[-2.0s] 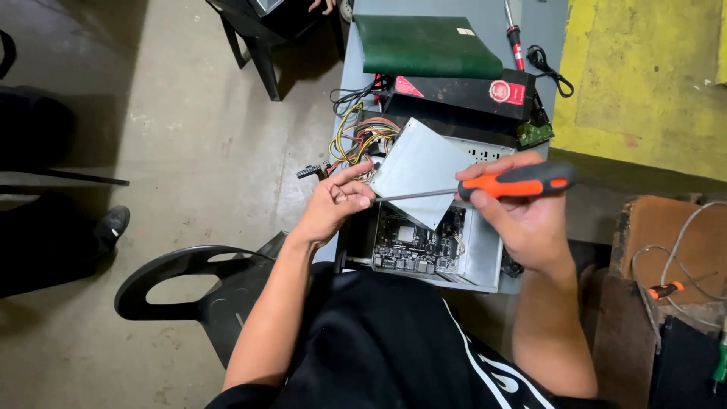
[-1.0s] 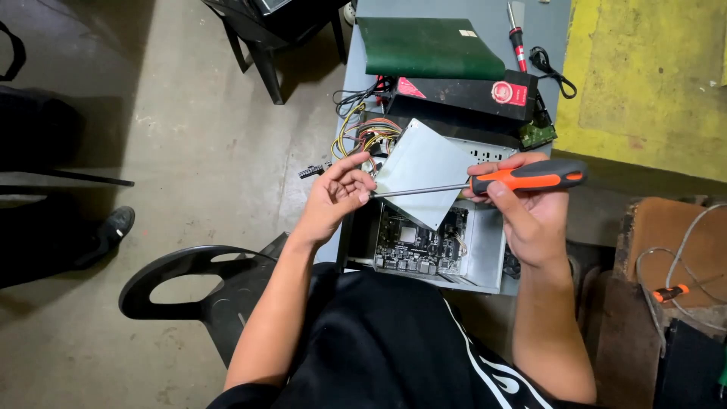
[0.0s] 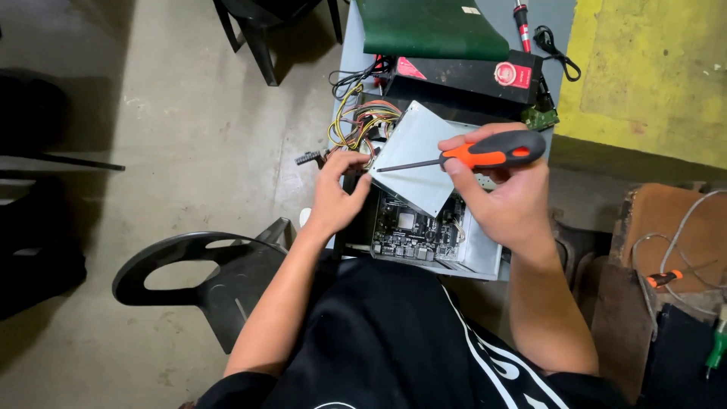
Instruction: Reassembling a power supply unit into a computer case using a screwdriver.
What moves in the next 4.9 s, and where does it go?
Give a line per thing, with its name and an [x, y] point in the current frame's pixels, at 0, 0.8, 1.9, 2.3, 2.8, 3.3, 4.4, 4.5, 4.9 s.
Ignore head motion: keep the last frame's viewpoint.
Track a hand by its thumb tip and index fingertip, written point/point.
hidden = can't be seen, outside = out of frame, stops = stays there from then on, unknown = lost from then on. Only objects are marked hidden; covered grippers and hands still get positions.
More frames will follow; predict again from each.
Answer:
long orange and black screwdriver: [468, 156] [452, 153] [438, 150] [419, 142] [406, 154] [412, 141] [399, 168] [406, 173] [410, 169]
silver power supply unit with cables: [421, 157] [418, 157] [415, 158] [422, 169] [417, 166] [427, 181] [442, 183] [444, 186] [444, 194]
left hand: [369, 176]/[370, 158] [378, 179]/[372, 165] [377, 173]/[375, 167] [380, 172]/[379, 171] [379, 169]/[379, 166] [381, 171]/[387, 163] [381, 163]/[382, 165] stops
right hand: [449, 162]/[471, 138] [436, 157]/[454, 136] [417, 156]/[433, 138] [444, 152]/[438, 91] [423, 159]/[407, 133] [395, 156]/[402, 115] [419, 146]/[389, 121] [416, 163]/[391, 131] [403, 181]/[385, 142]

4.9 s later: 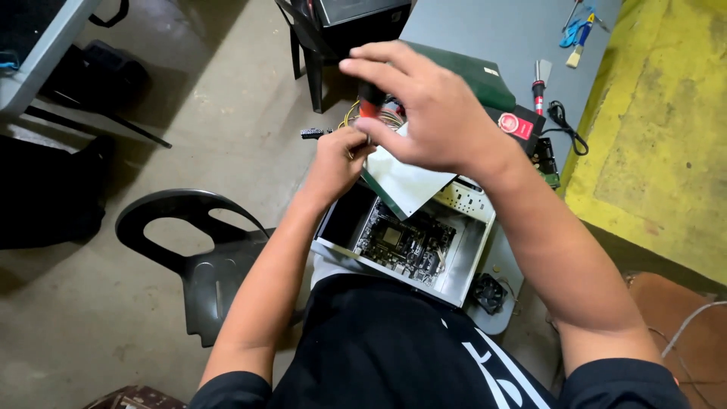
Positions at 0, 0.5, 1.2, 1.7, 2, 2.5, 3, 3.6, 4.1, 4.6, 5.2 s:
long orange and black screwdriver: [369, 106] [370, 103] [387, 99] [383, 110] [375, 109] [383, 111] [377, 103] [380, 105] stops
left hand: [373, 147]/[373, 147] [373, 145]/[367, 150] [380, 143]/[371, 146] [376, 146]/[366, 154] [377, 145]/[366, 149] [374, 147]/[376, 145] [385, 177]/[371, 146] [407, 213]/[373, 139] [406, 213]/[373, 145] [415, 213]/[374, 143] [414, 213]/[372, 145]
right hand: [363, 117]/[351, 71] [374, 118]/[354, 72] [364, 116]/[381, 81] [378, 111]/[372, 85] [379, 111]/[369, 83] [381, 119]/[357, 83] [392, 98]/[359, 76] [395, 101]/[368, 76] [395, 102]/[378, 73] [388, 101]/[377, 79] [383, 100]/[375, 79]

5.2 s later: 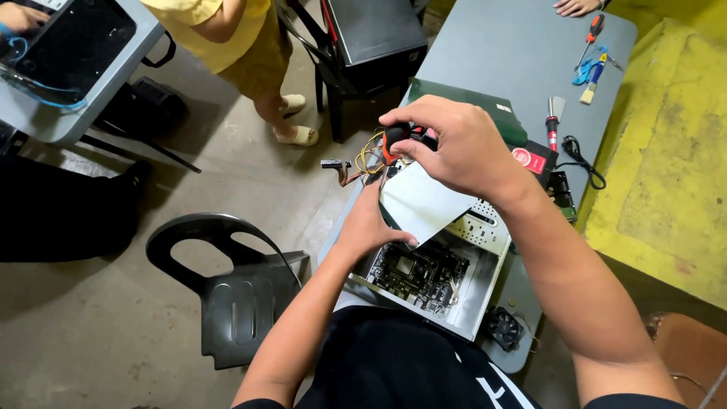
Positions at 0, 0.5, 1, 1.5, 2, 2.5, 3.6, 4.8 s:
long orange and black screwdriver: [392, 147] [393, 148] [397, 149] [618, 172] [583, 313] [561, 285] [628, 294] [597, 289]
left hand: [423, 245]/[384, 179] [423, 244]/[385, 179] [419, 243]/[383, 180] [385, 202]/[380, 185] [375, 188]/[380, 182] [379, 189]/[382, 183] [480, 235]/[485, 222] [463, 223]/[469, 219]
right hand: [391, 143]/[384, 124] [389, 143]/[385, 124] [384, 160]/[383, 144] [624, 178]/[617, 165] [580, 306]/[590, 308] [553, 281]/[565, 280] [665, 306]/[664, 297] [625, 301]/[624, 287]

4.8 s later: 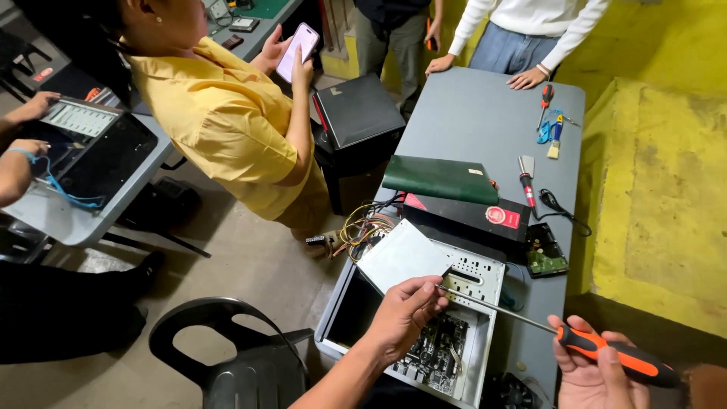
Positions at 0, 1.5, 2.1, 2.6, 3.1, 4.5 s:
long orange and black screwdriver: [577, 341] [569, 356] [569, 352] [567, 372] [568, 351] [481, 297]
left hand: [433, 285]/[441, 280] [424, 331]/[420, 324] [428, 340]/[422, 336] [422, 327]/[419, 326] [426, 333]/[422, 332] [403, 329]/[397, 293]
right hand: [606, 352]/[602, 336] [593, 365]/[597, 346] [592, 346]/[593, 344] [594, 386]/[572, 359] [591, 353]/[593, 345] [463, 298]/[491, 285]

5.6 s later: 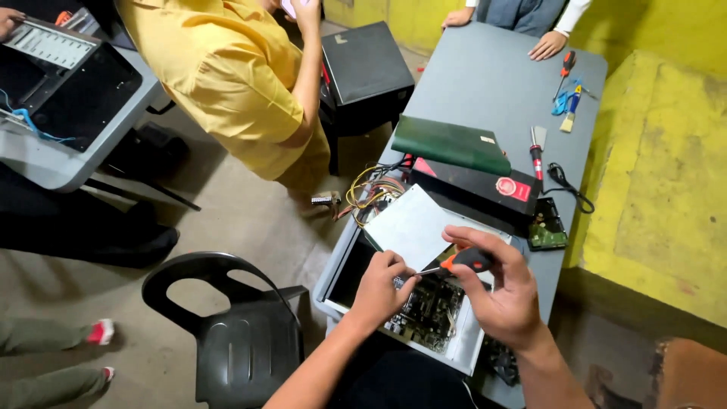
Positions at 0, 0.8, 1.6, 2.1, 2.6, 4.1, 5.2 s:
long orange and black screwdriver: [457, 264] [436, 268] [442, 265] [445, 267] [438, 272] [448, 246] [453, 246]
left hand: [418, 278]/[413, 276] [416, 278]/[414, 274] [415, 279]/[419, 273] [422, 279]/[418, 278] [421, 278]/[421, 275] [438, 276]/[434, 267] [445, 273]/[438, 268]
right hand: [456, 270]/[470, 239] [433, 283]/[444, 253] [441, 279]/[452, 256] [437, 277]/[463, 251] [442, 287]/[429, 250] [452, 254]/[444, 221] [453, 255]/[455, 234]

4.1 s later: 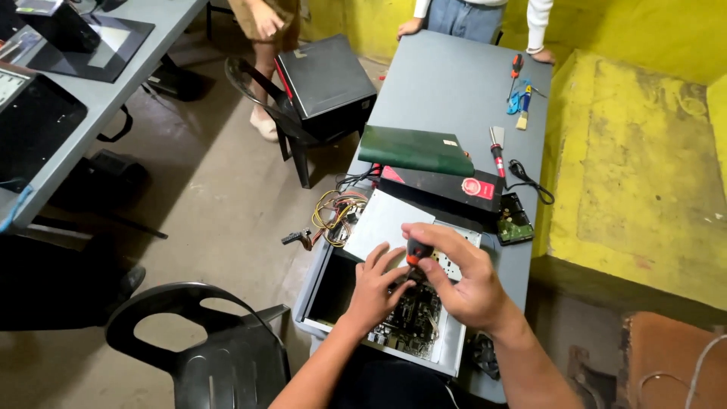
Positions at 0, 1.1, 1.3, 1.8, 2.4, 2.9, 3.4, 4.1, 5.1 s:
long orange and black screwdriver: [416, 254] [421, 253] [420, 256] [426, 259] [424, 256] [442, 245] [423, 261] [429, 246] [433, 258]
left hand: [414, 282]/[409, 273] [421, 278]/[414, 273] [419, 275]/[414, 273] [422, 277]/[417, 265] [390, 266]/[416, 250] [397, 264]/[420, 252] [399, 263]/[416, 254] [397, 265]/[419, 252] [389, 263]/[419, 252]
right hand: [421, 261]/[410, 231] [422, 262]/[422, 242] [421, 271]/[425, 249] [422, 270]/[443, 254] [430, 277]/[439, 264] [429, 256]/[447, 236] [446, 277]/[418, 265] [440, 260]/[427, 239] [448, 272]/[440, 255]

